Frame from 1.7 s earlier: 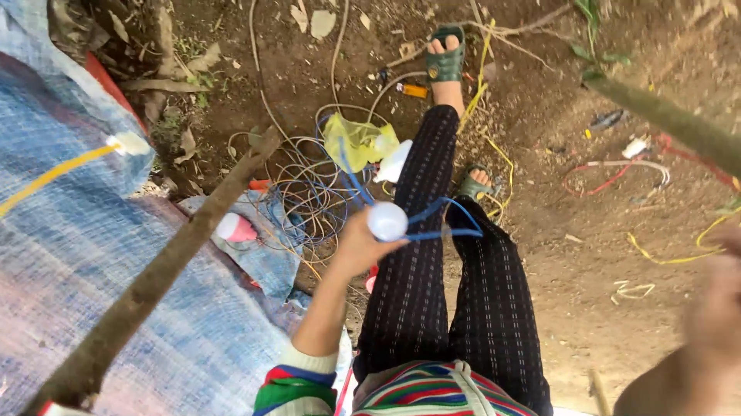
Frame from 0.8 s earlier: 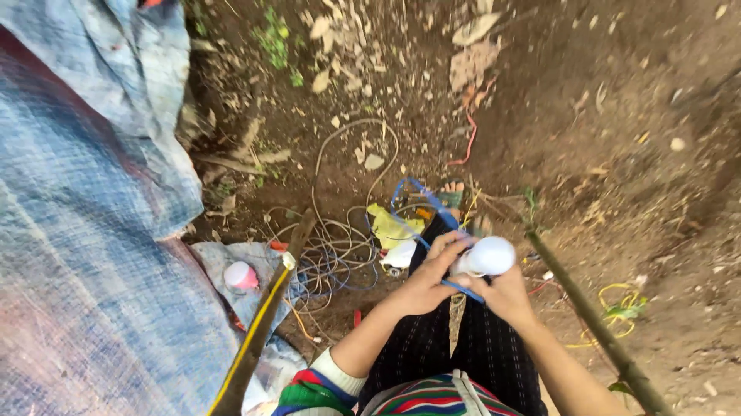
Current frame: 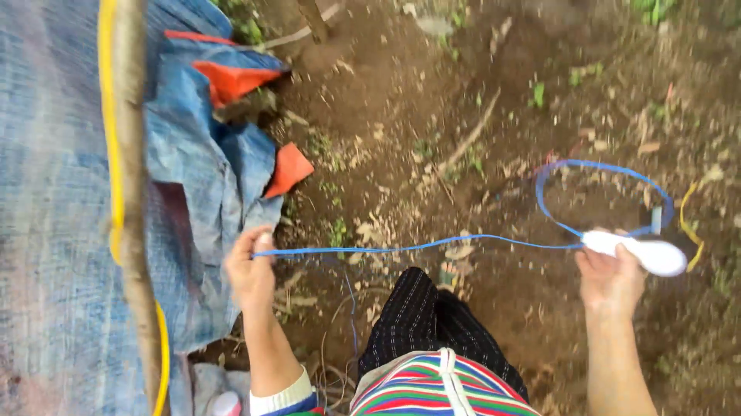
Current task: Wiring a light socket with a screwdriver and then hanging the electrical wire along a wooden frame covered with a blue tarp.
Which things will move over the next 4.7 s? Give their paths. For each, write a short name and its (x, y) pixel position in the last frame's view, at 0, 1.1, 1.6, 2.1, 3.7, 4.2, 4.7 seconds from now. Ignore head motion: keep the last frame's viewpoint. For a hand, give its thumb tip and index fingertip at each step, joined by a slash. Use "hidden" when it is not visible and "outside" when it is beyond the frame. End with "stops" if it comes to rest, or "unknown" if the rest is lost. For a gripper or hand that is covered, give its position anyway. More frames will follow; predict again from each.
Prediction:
white light bulb in socket: (640, 252) hidden hidden outside stops
blue electrical wire: (446, 240) outside outside outside outside outside outside
left hand: (266, 236)/(274, 230) outside outside outside outside outside outside

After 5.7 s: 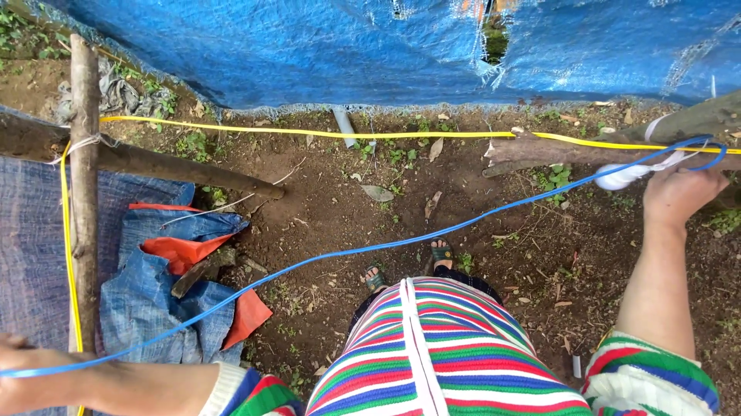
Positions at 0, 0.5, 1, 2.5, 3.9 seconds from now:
blue electrical wire: (394, 244) (376, 224) (375, 211) (215, 188) (107, 71)
right hand: (688, 149)/(684, 156) (672, 157)/(666, 161) (664, 153)/(655, 175) (239, 191)/(228, 178) outside

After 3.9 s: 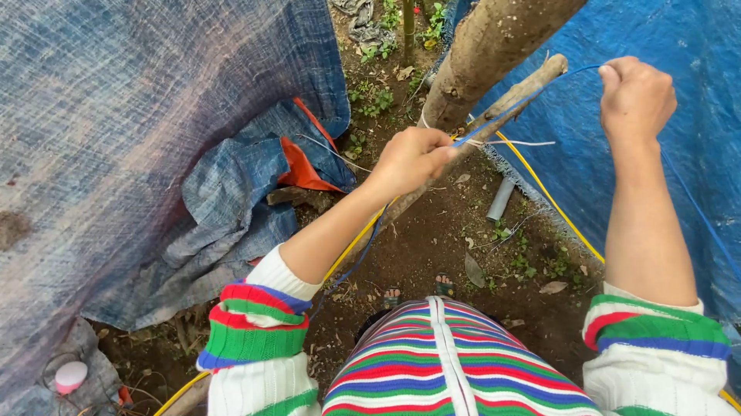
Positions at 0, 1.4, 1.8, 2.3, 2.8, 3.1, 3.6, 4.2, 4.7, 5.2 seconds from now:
blue electrical wire: (527, 99) (391, 177) (342, 219) (298, 282) (253, 321) (203, 362) outside outside outside outside
left hand: (455, 149)/(449, 167) (330, 220)/(337, 228) (258, 285)/(254, 302) (220, 361)/(238, 360) outside outside outside outside outside outside
right hand: (604, 67)/(609, 68) (513, 152)/(519, 138) (430, 216)/(429, 206) (336, 317)/(333, 310) (313, 404)/(310, 396) outside outside outside outside outside

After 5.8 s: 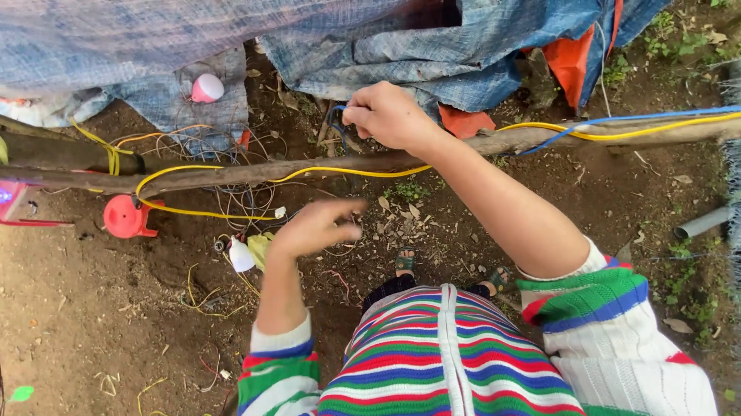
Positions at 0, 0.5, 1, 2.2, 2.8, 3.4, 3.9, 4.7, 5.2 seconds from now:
blue electrical wire: (538, 146) (453, 131) (295, 170) (307, 158) (322, 179) (303, 166) (304, 165) (308, 170) (305, 171)
left hand: (362, 234)/(366, 206) (263, 104)/(269, 102) (102, 162)/(105, 155) (119, 197)/(105, 182) (109, 173)/(99, 164) (93, 171)/(99, 171) (96, 173)/(104, 171) (101, 171)/(110, 169) (99, 172)/(106, 161)
right hand: (348, 108)/(349, 125) (312, 139)/(319, 154) (307, 174)/(316, 185) (326, 184)/(326, 171) (335, 182)/(331, 175) (321, 177)/(324, 176) (320, 177)/(321, 178) (332, 175)/(326, 181) (326, 178)/(317, 176)

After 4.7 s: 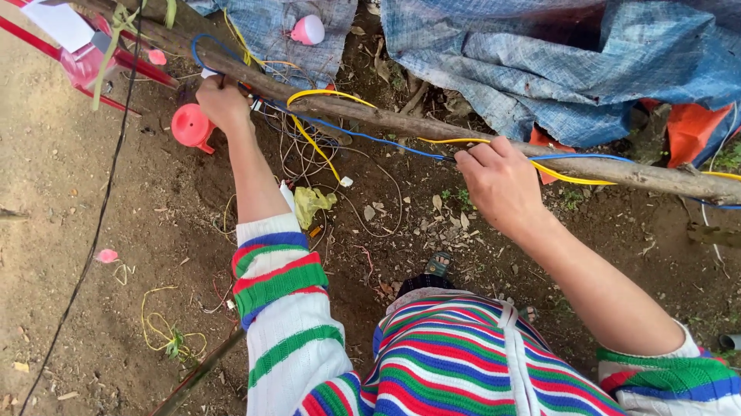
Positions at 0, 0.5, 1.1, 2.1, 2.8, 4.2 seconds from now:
blue electrical wire: (399, 146) (398, 146) (438, 153) (521, 153) stops
left hand: (228, 78)/(237, 78) (228, 78)/(239, 69) (199, 78)/(202, 80) (219, 56)/(191, 39) outside outside
right hand: (473, 160)/(465, 163) (470, 160)/(462, 156) (471, 227)/(460, 219) (483, 268)/(482, 252) (490, 279)/(491, 262) outside/(722, 410)

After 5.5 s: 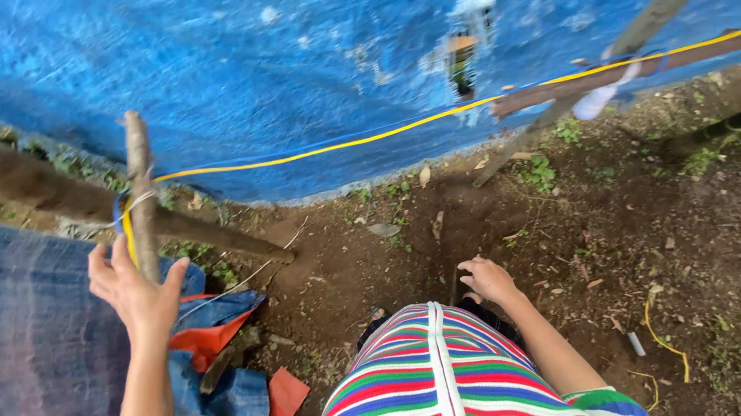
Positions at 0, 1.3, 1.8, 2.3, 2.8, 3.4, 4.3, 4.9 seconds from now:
white light bulb in socket: (594, 103) (594, 103) (585, 129) (624, 133) (617, 131) (631, 133) (641, 149) (627, 141)
blue electrical wire: (336, 139) (604, 75) (560, 111) (562, 94) (555, 93) (591, 81) (578, 84) (579, 80)
left hand: (183, 263)/(122, 240) (602, 82)/(606, 64) (632, 89)/(649, 72) (648, 142)/(614, 125) (627, 148)/(608, 128) (624, 59)/(625, 62) (658, 147)/(623, 133) (640, 151)/(618, 129)
right hand: (464, 279)/(460, 268) (618, 134)/(622, 121) (586, 120)/(588, 118) (622, 114)/(619, 121) (615, 110)/(614, 120) (619, 104)/(630, 115) (642, 112)/(634, 117) (630, 94)/(625, 108)

